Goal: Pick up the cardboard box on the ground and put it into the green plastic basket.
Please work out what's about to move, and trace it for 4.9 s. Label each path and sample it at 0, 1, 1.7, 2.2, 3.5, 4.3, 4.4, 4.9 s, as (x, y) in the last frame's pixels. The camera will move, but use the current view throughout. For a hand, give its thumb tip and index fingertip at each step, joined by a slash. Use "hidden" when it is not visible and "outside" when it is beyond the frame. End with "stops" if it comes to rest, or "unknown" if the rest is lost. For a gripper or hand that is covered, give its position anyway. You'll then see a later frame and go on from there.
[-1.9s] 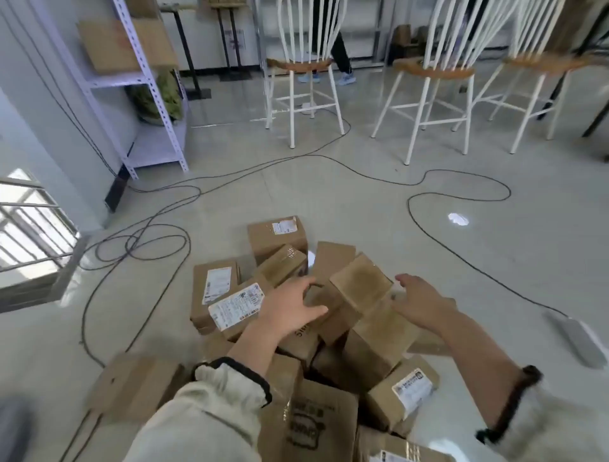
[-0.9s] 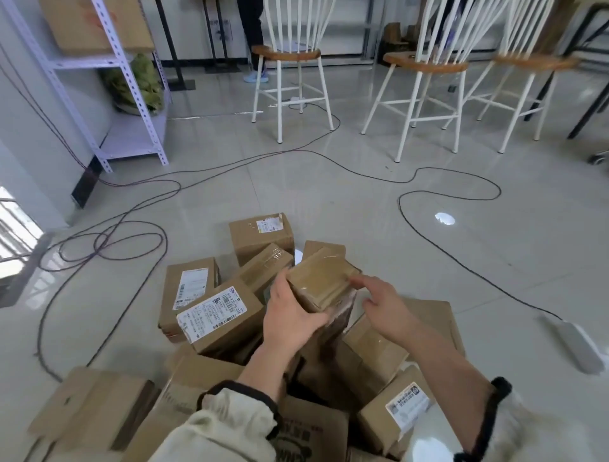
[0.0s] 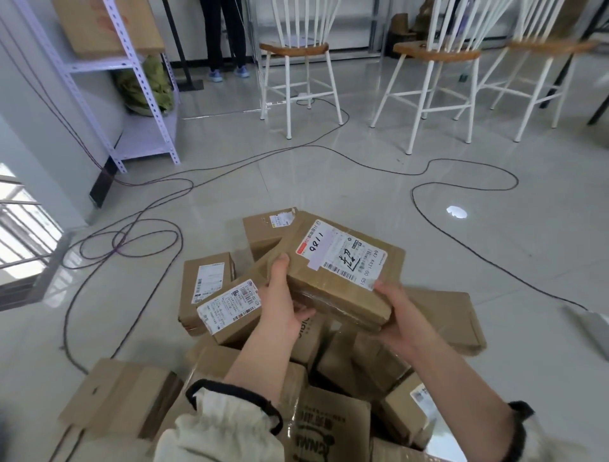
cardboard box with label marked 1100: (336, 270) (359, 379) (341, 294) (385, 127) hidden hidden hidden hidden
left hand: (289, 255)/(289, 271) (347, 359)/(351, 334) (314, 291)/(309, 270) (331, 51)/(309, 112) unknown
right hand: (368, 283)/(369, 267) (397, 321)/(375, 314) (367, 294)/(351, 267) (464, 41)/(402, 91) unknown

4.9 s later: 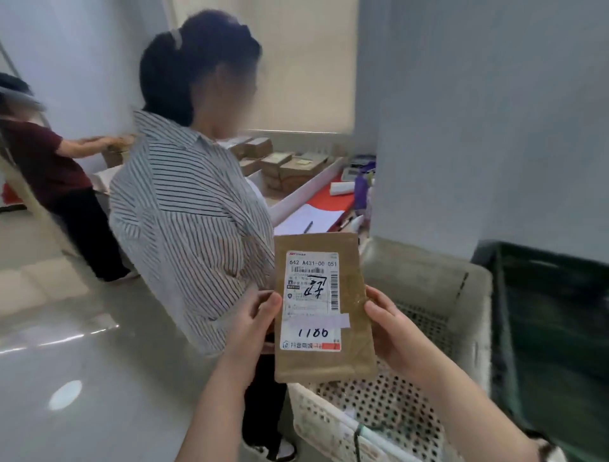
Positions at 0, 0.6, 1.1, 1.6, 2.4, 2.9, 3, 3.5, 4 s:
cardboard box with label marked 1100: (322, 308) (438, 303) (511, 331) (548, 379) (521, 389) (517, 385) (519, 384) (516, 381) (516, 381)
left hand: (285, 298)/(285, 299) (407, 266)/(408, 273) (488, 290)/(486, 296) (539, 336)/(537, 339) (511, 358)/(505, 337) (503, 356)/(499, 346) (509, 355)/(502, 344) (539, 293)/(519, 272) (400, 368)/(363, 341)
right hand: (359, 307)/(351, 288) (471, 301)/(471, 292) (558, 321)/(548, 314) (600, 371)/(592, 365) (553, 378)/(545, 378) (548, 371)/(545, 376) (555, 367)/(553, 376) (575, 296)/(572, 289) (453, 321)/(433, 288)

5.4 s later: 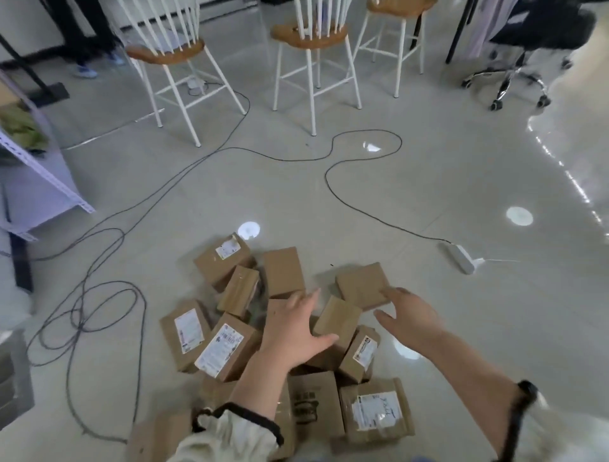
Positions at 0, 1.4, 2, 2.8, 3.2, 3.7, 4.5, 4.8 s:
small cardboard box with orange-edged label and lavender note: (336, 329) (329, 343) (336, 331) (337, 338) (337, 332) (391, 192) hidden hidden
left hand: (338, 335)/(320, 285) (311, 320)/(309, 320) (321, 344)/(308, 342) (324, 350)/(317, 328) (322, 346)/(315, 324) (350, 218)/(342, 171) unknown
right hand: (376, 310)/(381, 289) (337, 324)/(340, 317) (353, 316)/(351, 317) (350, 331)/(346, 325) (351, 325)/(347, 318) (441, 176)/(427, 164) unknown

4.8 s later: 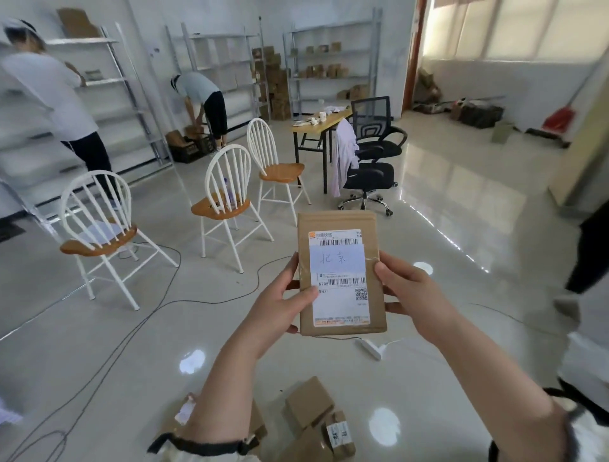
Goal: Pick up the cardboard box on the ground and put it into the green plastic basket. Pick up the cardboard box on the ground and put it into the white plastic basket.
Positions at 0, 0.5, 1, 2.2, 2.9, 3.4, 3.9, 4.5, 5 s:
small cardboard box with orange-edged label and lavender note: (341, 272) (565, 353) hidden hidden hidden hidden hidden hidden hidden
left hand: (315, 284)/(301, 247) (507, 340)/(508, 286) unknown
right hand: (373, 265)/(362, 252) outside unknown

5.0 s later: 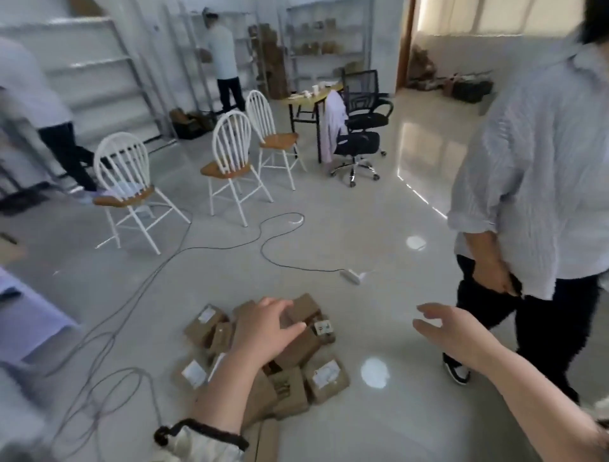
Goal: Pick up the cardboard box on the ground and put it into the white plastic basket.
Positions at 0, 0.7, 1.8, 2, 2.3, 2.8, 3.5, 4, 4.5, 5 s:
left hand: (304, 321)/(293, 298) (254, 312)/(248, 307) (282, 353)/(276, 340) (283, 349)/(279, 342) (275, 342)/(278, 337) (282, 351)/(280, 356) (287, 351)/(285, 350) (283, 354)/(277, 350) (278, 342)/(275, 336) (277, 354)/(266, 352)
right hand: (410, 321)/(414, 306) (290, 298)/(294, 301) (303, 350)/(304, 352) (304, 348)/(305, 350) (305, 347)/(306, 349) (310, 343)/(308, 342) (297, 338)/(296, 342) (309, 347)/(308, 344) (304, 343)/(307, 344) (309, 338)/(312, 338)

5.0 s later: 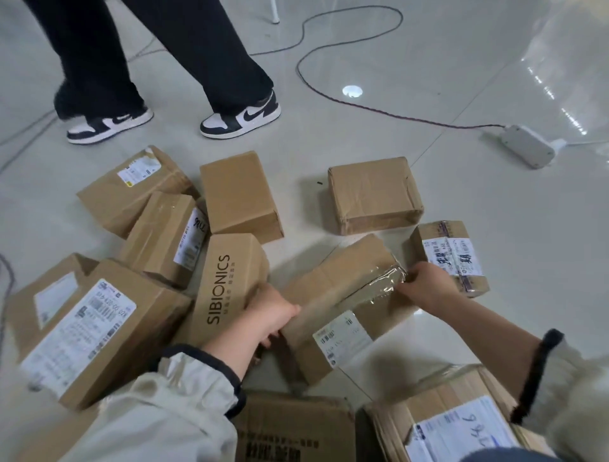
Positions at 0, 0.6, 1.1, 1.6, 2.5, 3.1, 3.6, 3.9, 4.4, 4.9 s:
long taped cardboard box with small white label: (344, 305) (354, 288) (359, 243) hidden hidden hidden hidden hidden hidden hidden
left hand: (299, 306)/(271, 288) (300, 304)/(283, 290) (282, 261)/(281, 251) unknown
right hand: (401, 283)/(409, 283) (400, 297)/(407, 281) (425, 249)/(437, 237) unknown

